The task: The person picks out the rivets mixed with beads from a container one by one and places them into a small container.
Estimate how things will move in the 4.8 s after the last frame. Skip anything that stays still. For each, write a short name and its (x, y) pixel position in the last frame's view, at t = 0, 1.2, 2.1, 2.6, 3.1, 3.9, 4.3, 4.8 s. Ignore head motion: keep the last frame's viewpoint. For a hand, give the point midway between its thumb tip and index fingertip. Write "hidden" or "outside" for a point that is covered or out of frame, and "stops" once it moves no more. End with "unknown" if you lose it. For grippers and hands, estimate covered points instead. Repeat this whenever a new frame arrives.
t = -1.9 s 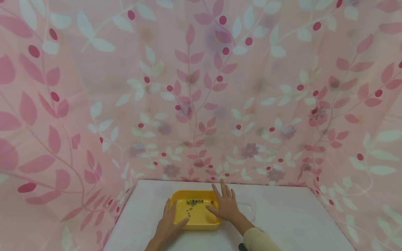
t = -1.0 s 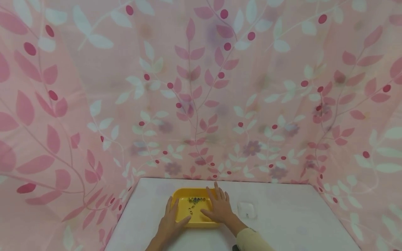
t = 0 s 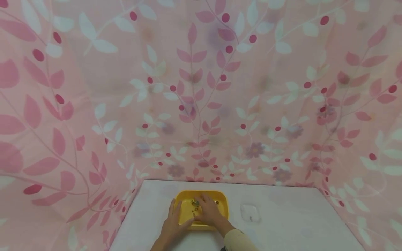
small metal rivet: (194, 215) hidden hidden (195, 216) (194, 212) (197, 205) (196, 202) (198, 201)
right hand: (192, 210) (192, 220) (193, 220) (193, 219) (195, 217) (195, 207) (195, 204) (197, 204)

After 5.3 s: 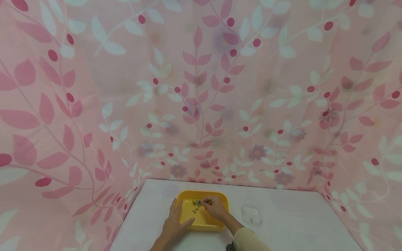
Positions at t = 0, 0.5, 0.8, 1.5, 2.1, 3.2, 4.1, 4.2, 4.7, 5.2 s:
small metal rivet: (202, 202) (203, 202) (204, 202) (210, 197) (224, 194) (249, 198) (254, 200) stops
right hand: (200, 205) (202, 205) (203, 205) (209, 200) (223, 196) (249, 200) (254, 201) stops

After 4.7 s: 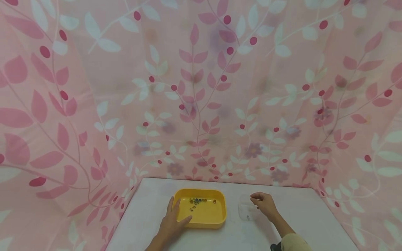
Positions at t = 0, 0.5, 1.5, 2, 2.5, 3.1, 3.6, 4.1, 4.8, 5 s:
right hand: (250, 199) (250, 199) (250, 199) (251, 198) (248, 200) (247, 198) (245, 188) (234, 188) (224, 192) (222, 192)

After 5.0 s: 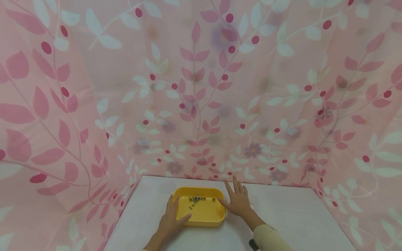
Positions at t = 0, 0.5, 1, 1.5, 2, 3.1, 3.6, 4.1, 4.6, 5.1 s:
right hand: (221, 191) (216, 192) (210, 193) (205, 196) (197, 198) (191, 205) (190, 208) (191, 211) (194, 212) (195, 212)

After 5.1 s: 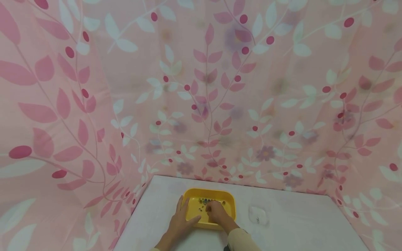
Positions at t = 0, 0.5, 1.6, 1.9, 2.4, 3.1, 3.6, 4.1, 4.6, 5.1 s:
small metal rivet: (207, 210) (208, 210) (210, 212) (210, 211) (211, 211) (211, 212) (209, 210) (210, 204) (211, 201) (215, 200)
right hand: (205, 214) (206, 214) (209, 215) (209, 217) (210, 215) (210, 215) (208, 213) (209, 207) (210, 205) (213, 203)

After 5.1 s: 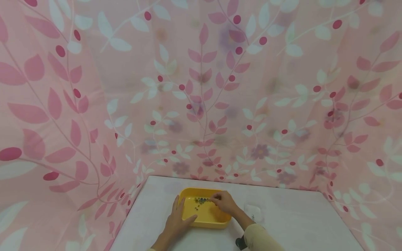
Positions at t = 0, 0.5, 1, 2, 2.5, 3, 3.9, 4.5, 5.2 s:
small metal rivet: (211, 199) (218, 196) (226, 194) (245, 194) (253, 196) (254, 199) stops
right hand: (209, 202) (216, 199) (224, 197) (244, 196) (252, 197) (254, 200) stops

